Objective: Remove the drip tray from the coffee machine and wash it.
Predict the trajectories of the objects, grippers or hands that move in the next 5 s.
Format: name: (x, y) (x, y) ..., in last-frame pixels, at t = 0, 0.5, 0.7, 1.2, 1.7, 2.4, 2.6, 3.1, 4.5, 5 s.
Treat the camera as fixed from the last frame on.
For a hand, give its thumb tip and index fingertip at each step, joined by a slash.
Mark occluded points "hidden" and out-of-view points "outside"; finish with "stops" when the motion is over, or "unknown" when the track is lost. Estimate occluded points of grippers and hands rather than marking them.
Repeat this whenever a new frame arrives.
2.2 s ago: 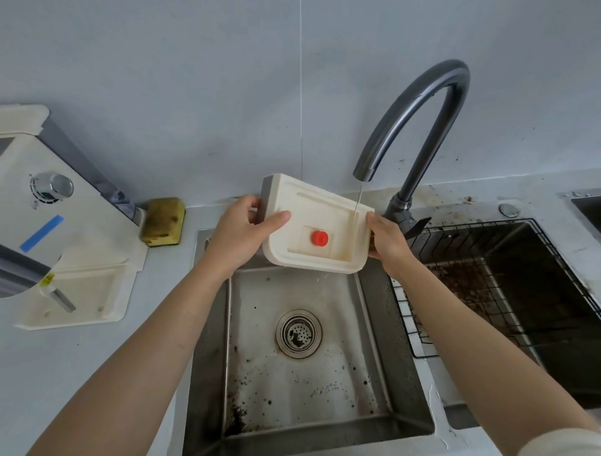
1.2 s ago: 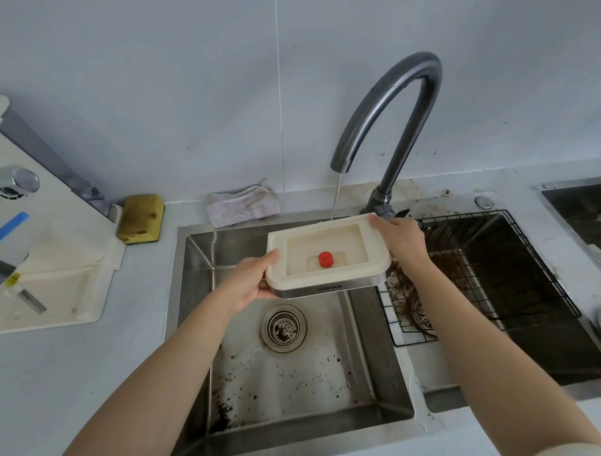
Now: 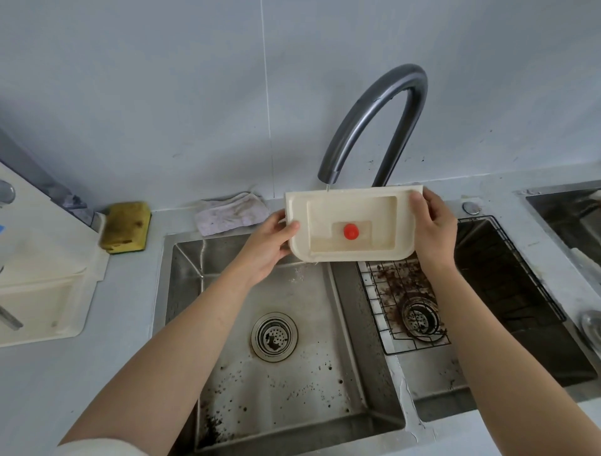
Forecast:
cream drip tray with red float: (353, 224) (343, 217) (341, 218) (320, 215) (293, 205) (298, 203) (301, 215) (306, 218) (330, 222) (342, 228)
left hand: (299, 222)/(300, 209) (296, 207)/(291, 191) (297, 203)/(292, 187) (274, 201)/(269, 186) (246, 196)/(239, 178) (273, 209)/(257, 176) (280, 224)/(262, 191) (277, 224)/(257, 195) (278, 226)/(287, 221) (292, 233)/(300, 237)
right hand: (416, 193)/(405, 189) (408, 203)/(392, 206) (403, 206)/(387, 208) (382, 201)/(364, 204) (356, 188)/(341, 198) (353, 198)/(338, 194) (353, 209)/(340, 203) (362, 201)/(346, 203) (383, 176)/(382, 176) (394, 180)/(390, 191)

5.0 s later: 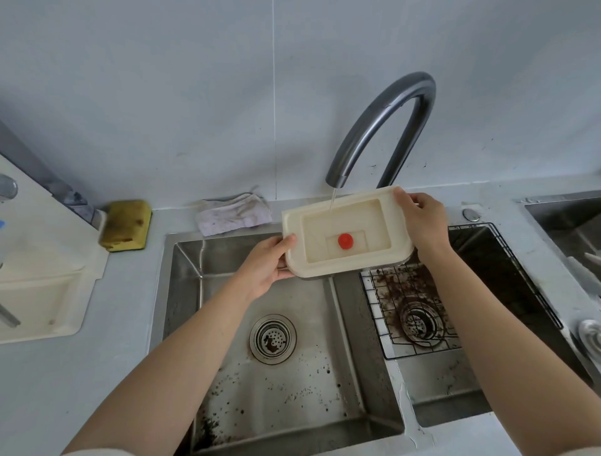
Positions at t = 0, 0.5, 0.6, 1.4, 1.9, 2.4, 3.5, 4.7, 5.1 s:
cream drip tray with red float: (346, 232) (317, 255) (306, 257) (281, 239) (289, 252) (295, 245) (294, 224) (318, 255) (313, 254)
left hand: (295, 236)/(303, 239) (271, 255)/(271, 255) (260, 254)/(264, 253) (230, 225)/(236, 225) (247, 264)/(255, 263) (262, 273)/(274, 276) (244, 232)/(245, 231) (273, 256)/(273, 236) (270, 256)/(269, 238)
right hand: (399, 185)/(394, 196) (364, 221)/(358, 231) (355, 224)/(349, 231) (332, 222)/(324, 212) (325, 210)/(321, 211) (306, 193)/(304, 182) (343, 194)/(334, 179) (382, 229)/(392, 226) (368, 216)/(390, 220)

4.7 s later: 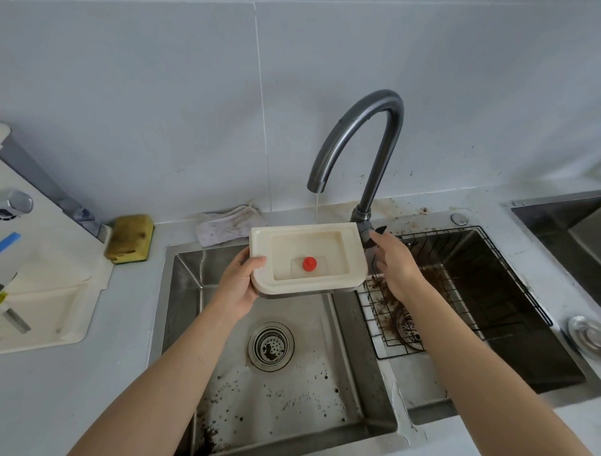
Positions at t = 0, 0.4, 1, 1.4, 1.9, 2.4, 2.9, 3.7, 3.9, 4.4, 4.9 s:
cream drip tray with red float: (308, 259) (303, 258) (296, 257) (269, 258) (241, 264) (247, 263) (247, 263) (239, 261) (239, 261) (229, 273) (211, 279)
left hand: (265, 261)/(265, 243) (262, 261)/(261, 244) (253, 260)/(253, 243) (219, 262)/(221, 239) (195, 279)/(176, 236) (201, 292)/(188, 252) (202, 294)/(192, 258) (201, 288)/(187, 250) (203, 286)/(188, 249) (187, 278)/(178, 257) (142, 282)/(171, 269)
right hand: (367, 232)/(378, 230) (353, 220)/(376, 225) (342, 219)/(380, 220) (322, 232)/(312, 237) (301, 243)/(289, 232) (302, 251)/(298, 225) (301, 252)/(298, 226) (291, 251)/(291, 225) (291, 246)/(289, 225) (276, 242)/(276, 245) (249, 245)/(247, 249)

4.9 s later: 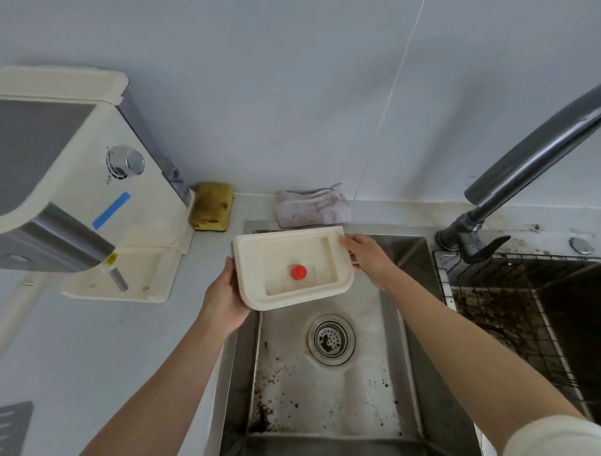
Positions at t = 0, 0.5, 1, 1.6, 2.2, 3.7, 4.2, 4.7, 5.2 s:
cream drip tray with red float: (294, 267) (269, 269) (264, 274) (281, 274) (312, 271) (310, 280) (293, 276) (289, 276) (288, 265)
pale lilac cloth: (312, 208) (312, 208) (307, 208) (340, 229) (259, 251) (263, 253) (326, 231) (345, 256) (344, 294)
left hand: (228, 258)/(256, 249) (207, 263)/(231, 256) (200, 266)/(224, 259) (215, 263)/(240, 260) (244, 252)/(267, 249) (235, 267)/(257, 266) (220, 262)/(241, 261) (217, 265)/(239, 260) (221, 256)/(237, 258)
right hand: (338, 237)/(334, 241) (310, 222)/(303, 197) (302, 218)/(291, 205) (335, 205)/(324, 202) (261, 262)/(257, 232) (261, 259)/(259, 228) (326, 234)/(326, 214) (341, 258)/(342, 237) (333, 277)/(339, 287)

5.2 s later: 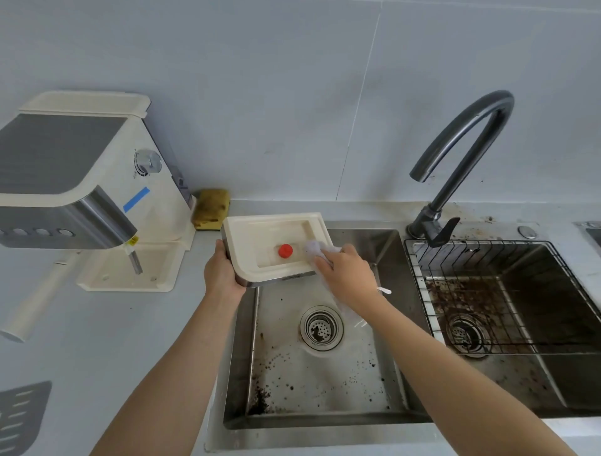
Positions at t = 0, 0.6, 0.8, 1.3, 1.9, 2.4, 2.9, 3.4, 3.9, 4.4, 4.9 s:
cream drip tray with red float: (280, 247) (285, 248) (280, 246) (300, 249) (301, 260) (292, 248) (280, 237) (272, 239) (293, 236) (288, 228) (288, 230)
pale lilac cloth: (326, 261) (289, 288) (314, 256) (307, 258) (313, 279) (302, 248) (320, 255) (304, 251) (264, 240) (308, 223) (341, 211)
left hand: (224, 241)/(237, 241) (230, 244)/(247, 243) (229, 244)/(243, 241) (246, 231)/(263, 238) (249, 244)/(263, 247) (235, 235)/(253, 237) (223, 224)/(238, 226) (224, 237)/(237, 235) (273, 245)/(251, 235) (250, 250)/(257, 232) (253, 253)/(255, 236)
right hand: (317, 252)/(323, 264) (264, 258)/(281, 288) (296, 217)/(309, 253) (287, 224)/(294, 242) (277, 267)/(301, 273) (291, 234)/(292, 240) (301, 233)/(319, 247) (282, 220)/(295, 249) (261, 252)/(270, 242) (303, 231)/(312, 228) (336, 210)/(347, 201)

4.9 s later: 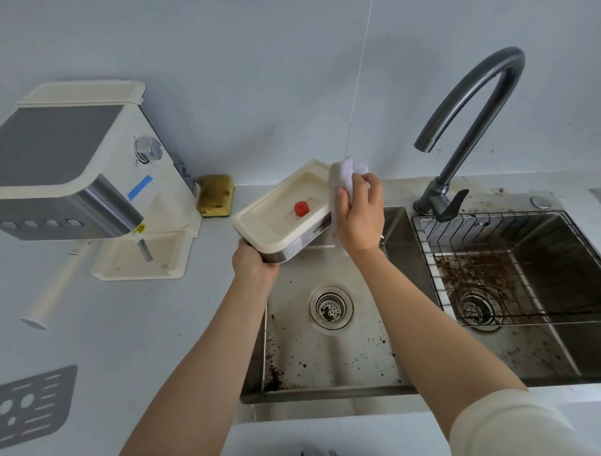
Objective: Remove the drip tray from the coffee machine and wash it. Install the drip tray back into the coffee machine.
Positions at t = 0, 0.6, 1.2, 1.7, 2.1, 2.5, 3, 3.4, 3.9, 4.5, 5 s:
cream drip tray with red float: (292, 211) (280, 221) (286, 246) (285, 249) (275, 240) (270, 239) (274, 242) (264, 254) (237, 311) (149, 414) (121, 418)
pale lilac cloth: (345, 188) (352, 213) (357, 217) (348, 211) (335, 186) (306, 183) (306, 191) stops
left hand: (259, 236)/(260, 219) (232, 221)/(245, 211) (231, 229)/(249, 227) (228, 236)/(245, 237) (219, 229)/(238, 228) (217, 230)/(236, 230) (219, 233)/(238, 232) (208, 246)/(224, 246) (173, 299)/(193, 296) (61, 402)/(87, 409) (63, 394)/(51, 433)
right hand: (340, 188)/(350, 178) (345, 181)/(342, 189) (344, 181)/(351, 201) (340, 176)/(347, 195) (324, 180)/(321, 179) (303, 190)/(288, 185) (300, 187)/(298, 169) (292, 256)/(312, 200) (270, 353)/(279, 272) outside/(197, 370) outside/(191, 370)

